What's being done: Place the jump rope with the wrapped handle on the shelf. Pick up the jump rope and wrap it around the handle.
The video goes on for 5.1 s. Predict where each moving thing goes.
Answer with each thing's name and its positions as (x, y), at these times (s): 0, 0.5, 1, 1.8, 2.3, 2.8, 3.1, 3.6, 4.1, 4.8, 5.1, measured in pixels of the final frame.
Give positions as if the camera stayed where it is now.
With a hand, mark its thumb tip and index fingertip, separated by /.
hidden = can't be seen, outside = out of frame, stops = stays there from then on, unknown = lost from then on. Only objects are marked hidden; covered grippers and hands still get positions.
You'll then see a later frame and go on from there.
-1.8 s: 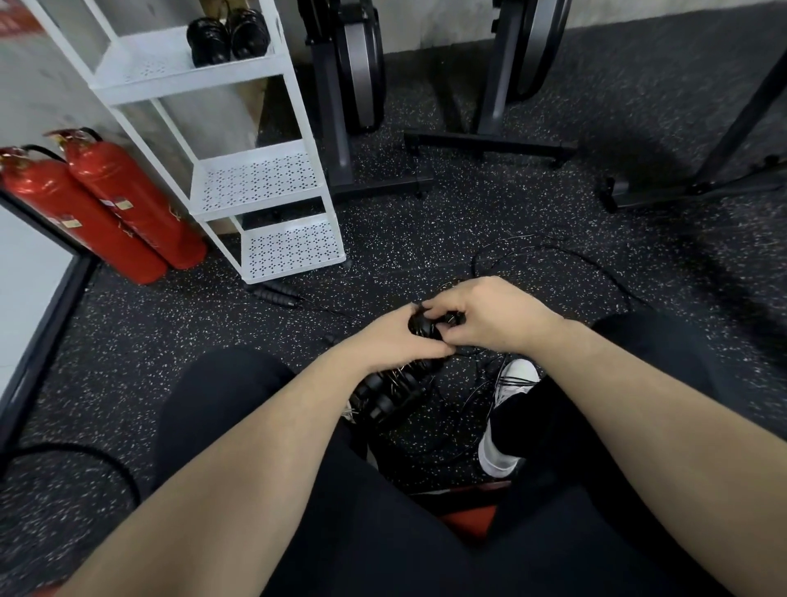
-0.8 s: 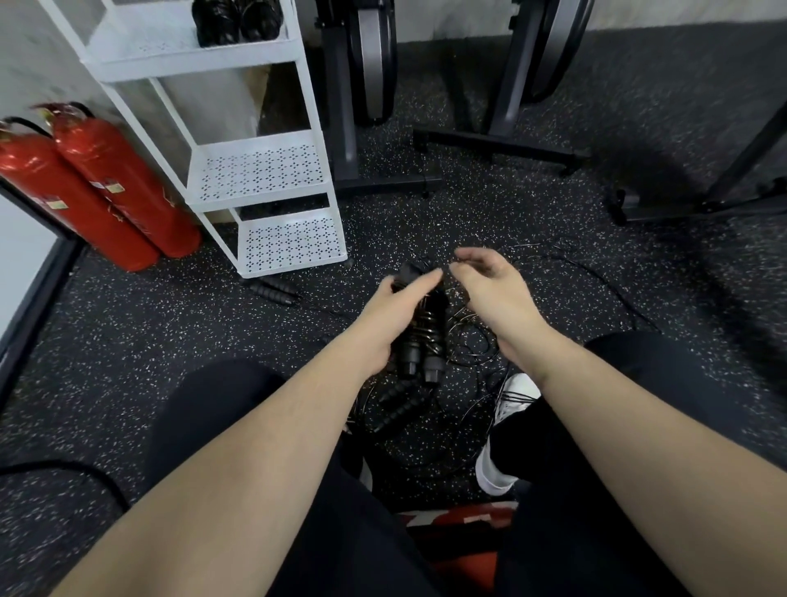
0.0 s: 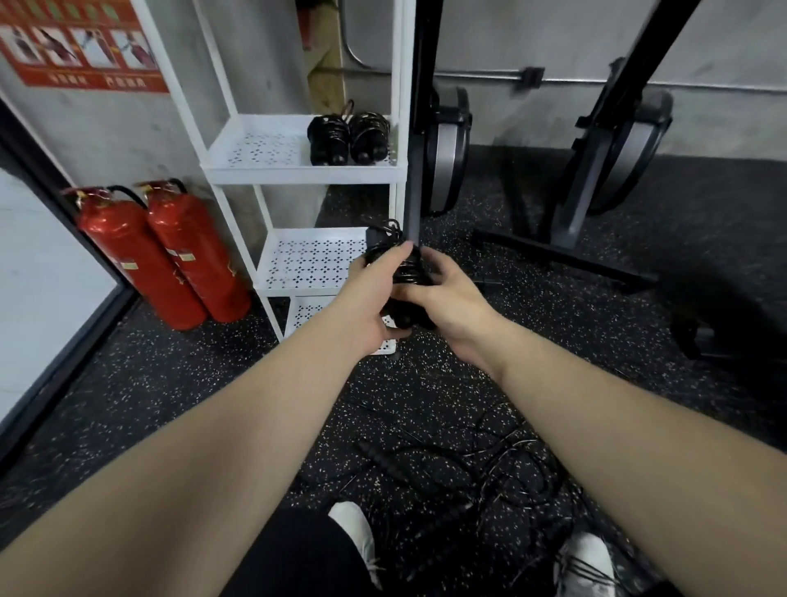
black jump rope, coiled around its handles: (400, 273) (302, 132) (287, 128) (280, 141) stops
black jump rope with ribbed foam handles: (440, 535) (440, 535) (440, 535) (440, 535) (440, 535) (440, 535) (461, 528) (459, 550) (496, 474) (554, 518) (567, 547)
left hand: (413, 248)/(401, 258) (320, 134)/(318, 142) (291, 118)/(286, 125) (316, 150)/(324, 146) (474, 409)/(476, 406) (456, 490)/(451, 484) (464, 550)/(457, 500) (463, 546)/(466, 495) (508, 431)/(475, 402) (536, 444)/(523, 450) (554, 506)/(545, 483)
right hand: (386, 293)/(414, 252) (341, 144)/(339, 122) (334, 181)/(326, 152) (378, 223)/(372, 217) (503, 402)/(514, 409) (495, 506)/(491, 496) (486, 525)/(485, 524) (501, 511)/(497, 510) (516, 442)/(501, 455) (584, 527)/(571, 498) (611, 560)/(601, 517)

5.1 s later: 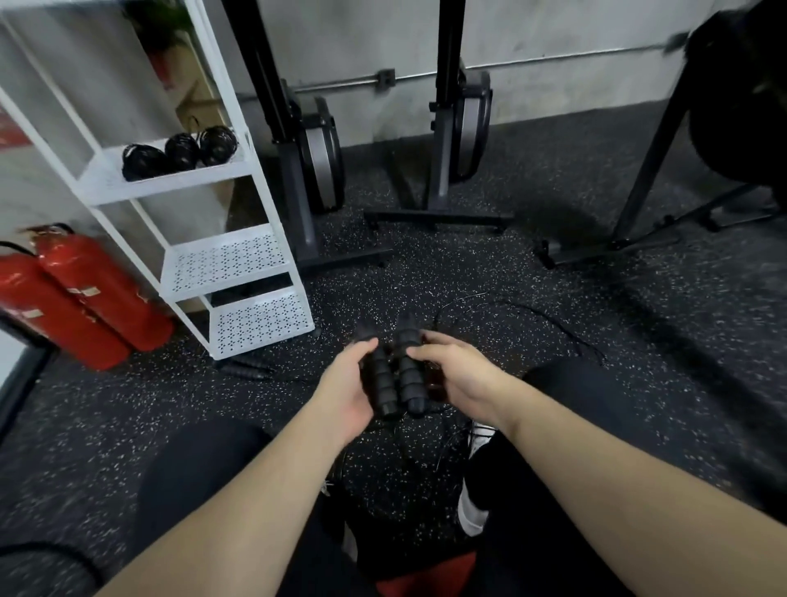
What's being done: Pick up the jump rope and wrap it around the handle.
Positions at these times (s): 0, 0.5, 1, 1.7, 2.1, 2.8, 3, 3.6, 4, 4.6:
black jump rope with ribbed foam handles: (396, 369) (395, 380) (385, 375) (392, 376) (373, 353) (342, 358) (341, 360) (314, 349) (285, 342) (355, 362)
left hand: (380, 345)/(384, 341) (388, 358)/(406, 356) (393, 358)/(411, 366) (387, 353)/(428, 382) (380, 348)/(384, 337) (360, 348)/(361, 346) (358, 345)/(364, 351) (351, 367)/(348, 364) (315, 350)/(321, 348) (355, 395)/(375, 384)
right hand: (407, 356)/(402, 337) (404, 366)/(402, 335) (408, 343)/(409, 333) (442, 307)/(411, 336) (429, 331)/(423, 340) (399, 365)/(393, 349) (385, 381)/(365, 372) (382, 395)/(393, 414) (396, 379)/(411, 403) (404, 377)/(423, 382)

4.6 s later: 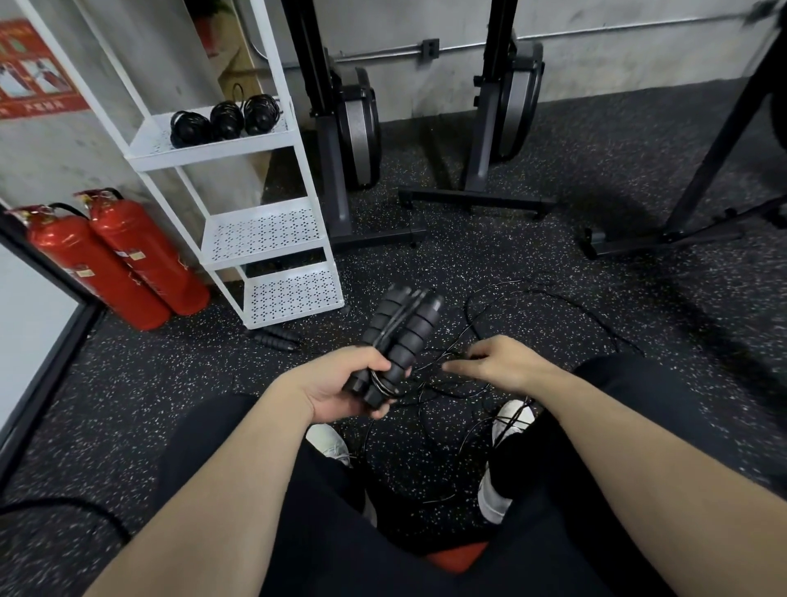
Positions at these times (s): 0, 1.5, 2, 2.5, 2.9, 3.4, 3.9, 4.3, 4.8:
black jump rope with ribbed foam handles: (396, 341) (396, 408) (394, 358) (385, 324) (393, 309) (378, 308) (413, 345) (434, 405) (417, 401)
left hand: (394, 374)/(413, 365) (411, 413)/(409, 401) (407, 383)/(405, 359) (401, 360)/(399, 333) (386, 328)/(390, 319) (363, 323)/(388, 324) (384, 351)/(410, 359) (411, 390)/(412, 387) (414, 391)/(424, 365)
right hand: (441, 360)/(459, 367) (398, 386)/(420, 397) (421, 358)/(444, 391) (423, 355)/(440, 392) (429, 353)/(446, 390) (422, 367)/(448, 393) (430, 363)/(448, 384) (434, 371)/(451, 376) (424, 373)/(430, 377)

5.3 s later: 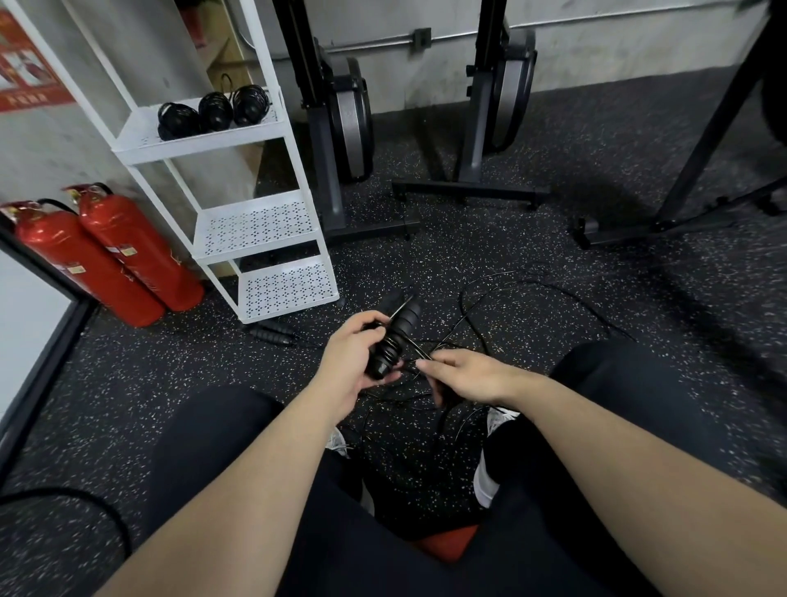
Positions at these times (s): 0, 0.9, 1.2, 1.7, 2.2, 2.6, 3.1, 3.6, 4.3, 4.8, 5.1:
black jump rope with ribbed foam handles: (393, 338) (408, 335) (432, 369) (440, 393) (401, 324) (332, 283) (305, 285) (288, 287) (248, 286) (216, 286) (288, 275)
left hand: (382, 335)/(394, 324) (398, 326)/(415, 344) (425, 355)/(437, 368) (435, 389)/(438, 376) (396, 335)/(411, 316) (328, 287)/(354, 282) (310, 297)/(302, 295) (300, 296)/(280, 296) (270, 302)/(241, 300) (245, 305)/(215, 305) (298, 293)/(273, 287)
right hand: (417, 358)/(433, 388) (419, 362)/(426, 370) (443, 378)/(446, 382) (432, 368)/(436, 376) (426, 360)/(418, 353) (442, 333)/(447, 356) (520, 297)/(507, 305) (575, 288)/(565, 283) (630, 302)/(633, 299) (628, 293)/(627, 302) (585, 276)/(583, 281)

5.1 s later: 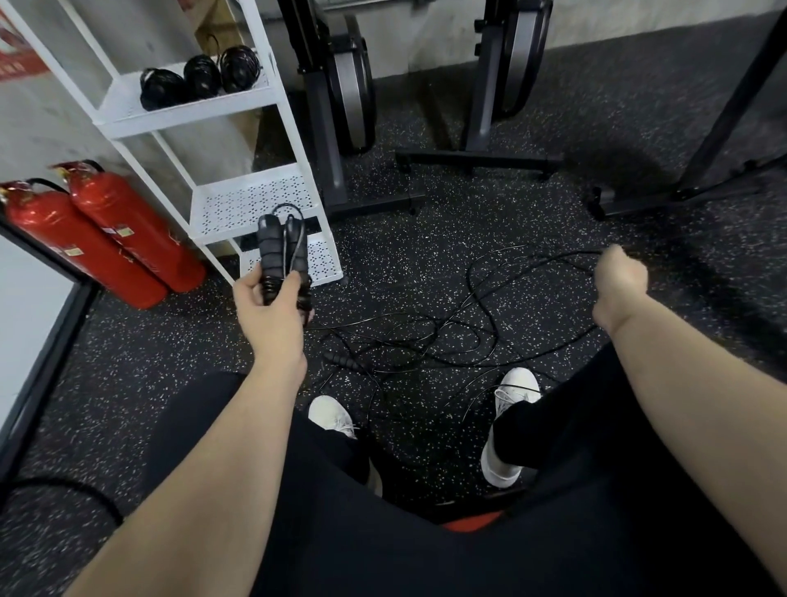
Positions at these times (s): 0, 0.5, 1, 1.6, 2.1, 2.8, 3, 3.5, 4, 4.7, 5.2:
black jump rope with ribbed foam handles: (284, 256) (297, 263) (306, 264) (315, 276) (336, 309) (358, 318) (391, 315) (411, 320) (409, 341) (363, 327) (332, 330)
left hand: (296, 275)/(269, 269) (299, 272)/(283, 272) (311, 272)/(303, 270) (326, 270)/(319, 275) (355, 306)/(339, 309) (384, 317)/(365, 314) (411, 327)/(396, 303) (421, 339)/(420, 309) (400, 387)/(401, 303) (357, 363)/(341, 289) (321, 359)/(329, 335)
right hand: (605, 252)/(602, 257) (567, 220)/(564, 223) (549, 204)/(546, 198) (602, 186)/(604, 182) (619, 173)/(613, 174) (551, 213)/(544, 201) (496, 258)/(472, 261) (419, 291)/(415, 273) (439, 297)/(432, 293) (510, 244)/(509, 265) (542, 223)/(536, 243)

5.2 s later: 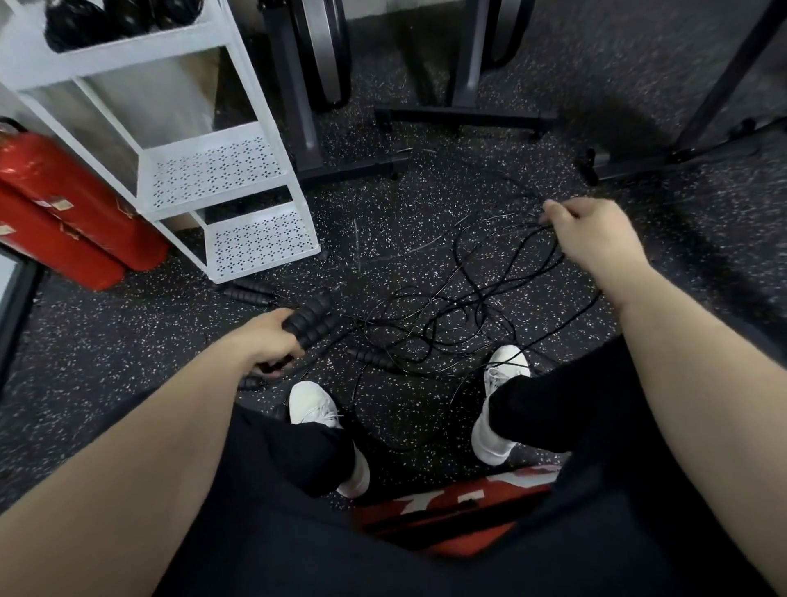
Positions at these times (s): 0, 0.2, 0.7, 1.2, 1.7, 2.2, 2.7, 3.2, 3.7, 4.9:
black jump rope with ribbed foam handles: (307, 325) (317, 321) (315, 322) (295, 323) (320, 335) (419, 260) (463, 234) (461, 207) (520, 274) (454, 254)
left hand: (297, 355)/(305, 327) (314, 347)/(319, 324) (322, 351)/(314, 337) (310, 354)/(293, 344) (336, 372)/(323, 375) (368, 320)/(357, 315) (443, 202)/(455, 204) (409, 93)/(402, 71) (386, 132)/(427, 155) (444, 118)/(463, 155)
right hand: (548, 199)/(539, 222) (498, 242)/(495, 262) (495, 235)/(496, 257) (513, 215)/(521, 234) (532, 180)/(531, 204) (516, 178)/(528, 190) (501, 202)/(507, 227) (452, 227)/(433, 245) (548, 124)/(560, 181) (432, 283)/(427, 316)

